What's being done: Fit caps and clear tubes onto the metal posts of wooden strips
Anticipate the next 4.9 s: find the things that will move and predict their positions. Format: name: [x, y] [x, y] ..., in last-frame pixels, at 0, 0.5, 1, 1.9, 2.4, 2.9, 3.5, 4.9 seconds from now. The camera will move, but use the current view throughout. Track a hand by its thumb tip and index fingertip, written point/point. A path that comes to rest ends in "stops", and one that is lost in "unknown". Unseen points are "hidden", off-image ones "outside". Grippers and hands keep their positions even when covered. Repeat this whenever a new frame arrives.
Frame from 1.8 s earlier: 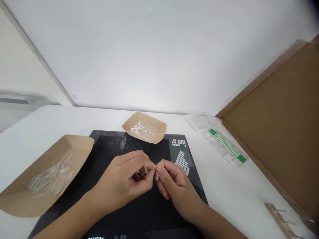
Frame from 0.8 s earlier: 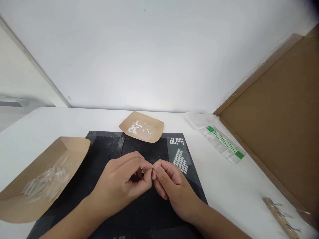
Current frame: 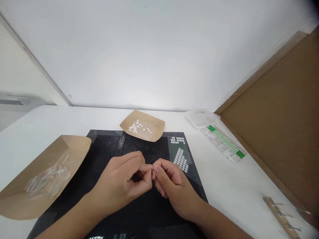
left hand: [149, 168]/[145, 178] [148, 169]/[143, 179] [147, 167]/[142, 178] [147, 171]/[142, 181] [145, 174]/[144, 182] [148, 176]/[143, 177] [149, 171]/[153, 173] [148, 172]/[152, 175]
right hand: [153, 163]/[155, 180] [153, 165]/[154, 182] [152, 164]/[155, 179] [151, 168]/[155, 184] [151, 166]/[152, 183] [153, 165]/[155, 182] [155, 164]/[154, 178] [156, 171]/[155, 181]

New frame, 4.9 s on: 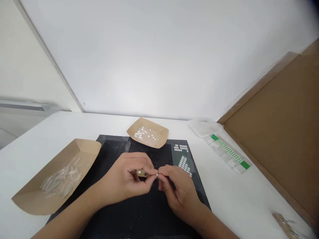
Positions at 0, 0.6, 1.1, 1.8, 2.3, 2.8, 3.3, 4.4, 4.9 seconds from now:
left hand: [153, 175]/[157, 179] [151, 176]/[155, 176] [153, 177]/[155, 179] [154, 176]/[155, 179] [157, 178]/[154, 179] [161, 179]/[157, 179] [162, 181]/[159, 178] [163, 176]/[162, 179] [160, 176]/[161, 181]
right hand: [161, 176]/[160, 186] [161, 175]/[159, 182] [161, 176]/[158, 181] [161, 175]/[159, 180] stops

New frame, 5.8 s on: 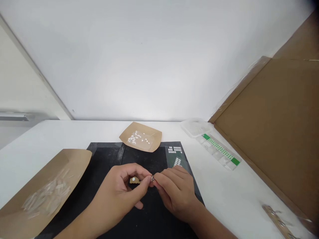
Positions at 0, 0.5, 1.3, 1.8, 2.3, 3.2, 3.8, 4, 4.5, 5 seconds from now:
left hand: [153, 179]/[153, 181] [154, 180]/[151, 188] [157, 173]/[150, 193] [153, 171]/[152, 183] [149, 182]/[158, 176] [147, 182]/[152, 187] [147, 183]/[152, 189] [148, 185]/[153, 190] [147, 184]/[153, 189] [147, 179]/[151, 183]
right hand: [156, 179]/[155, 185] [156, 181]/[154, 187] [157, 181]/[152, 185] [158, 176]/[153, 184] [157, 174]/[152, 182] [157, 174]/[153, 192] [157, 174]/[151, 195] [158, 175]/[150, 198] [159, 174]/[151, 197] [159, 171]/[153, 188]

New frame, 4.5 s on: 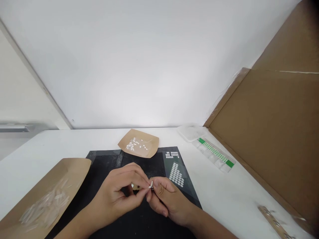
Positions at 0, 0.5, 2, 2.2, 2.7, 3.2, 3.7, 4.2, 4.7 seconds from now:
small metal post: [152, 186] [152, 182] [155, 170] [155, 171] [154, 170] [154, 170] [154, 170] [135, 195] [137, 193]
left hand: [144, 188]/[149, 191] [144, 183]/[148, 186] [136, 138]/[135, 135] [136, 139]/[135, 136] [135, 137]/[132, 135] [129, 182]/[135, 179] [131, 186]/[133, 185] [137, 196]/[135, 195] [136, 195]/[136, 194]
right hand: [154, 178]/[148, 200] [155, 175]/[150, 191] [160, 167]/[154, 172] [158, 168]/[153, 172] [157, 168]/[152, 169] [154, 167]/[151, 169] [151, 173]/[150, 173] [139, 194]/[138, 194] [142, 192]/[139, 193]

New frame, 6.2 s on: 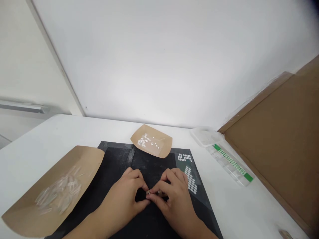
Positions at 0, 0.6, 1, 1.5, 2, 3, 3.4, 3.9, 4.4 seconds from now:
small metal post: hidden hidden hidden [159, 193] [164, 198] [163, 209] [162, 206] [163, 196] [159, 193]
small white cap: hidden hidden hidden [159, 192] [165, 197] [161, 209] [159, 204] [159, 195] [159, 192]
left hand: [148, 197]/[148, 194] [147, 199]/[148, 195] [146, 199]/[149, 196] [146, 200]/[147, 198] [150, 196]/[153, 191] [154, 208]/[165, 213] [151, 202]/[159, 209] [154, 194]/[158, 200] [153, 194]/[162, 197]
right hand: [149, 193]/[153, 193] [154, 196]/[150, 193] [154, 195]/[151, 194] [156, 193]/[160, 194] [159, 202]/[164, 200] [164, 202]/[162, 210] [163, 199]/[161, 205] [162, 200]/[160, 206] [164, 196]/[160, 203]

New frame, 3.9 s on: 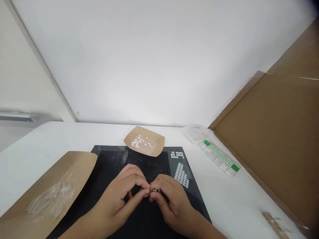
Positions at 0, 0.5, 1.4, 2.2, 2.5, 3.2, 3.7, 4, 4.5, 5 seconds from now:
small metal post: [154, 190] [151, 188] [146, 192] [144, 193] [143, 194] [148, 193] [148, 195] [147, 199] [151, 197] [151, 196]
small white cap: [150, 189] [150, 187] [146, 190] hidden hidden [147, 191] [147, 194] [146, 198] [147, 198] [145, 182]
left hand: [145, 189]/[148, 194] [143, 189]/[152, 191] [141, 193]/[142, 199] [140, 193]/[137, 201] [140, 193]/[136, 201] [145, 199]/[145, 199] [145, 198]/[145, 202] [145, 198]/[143, 206] [148, 195]/[148, 203] [145, 180]/[143, 189]
right hand: [152, 193]/[151, 199] [154, 190]/[151, 197] [148, 193]/[147, 201] [145, 192]/[145, 207] [145, 192]/[146, 208] [150, 190]/[147, 205] [150, 193]/[146, 207] [149, 195]/[147, 210] [151, 197]/[149, 208] [152, 197]/[144, 195]

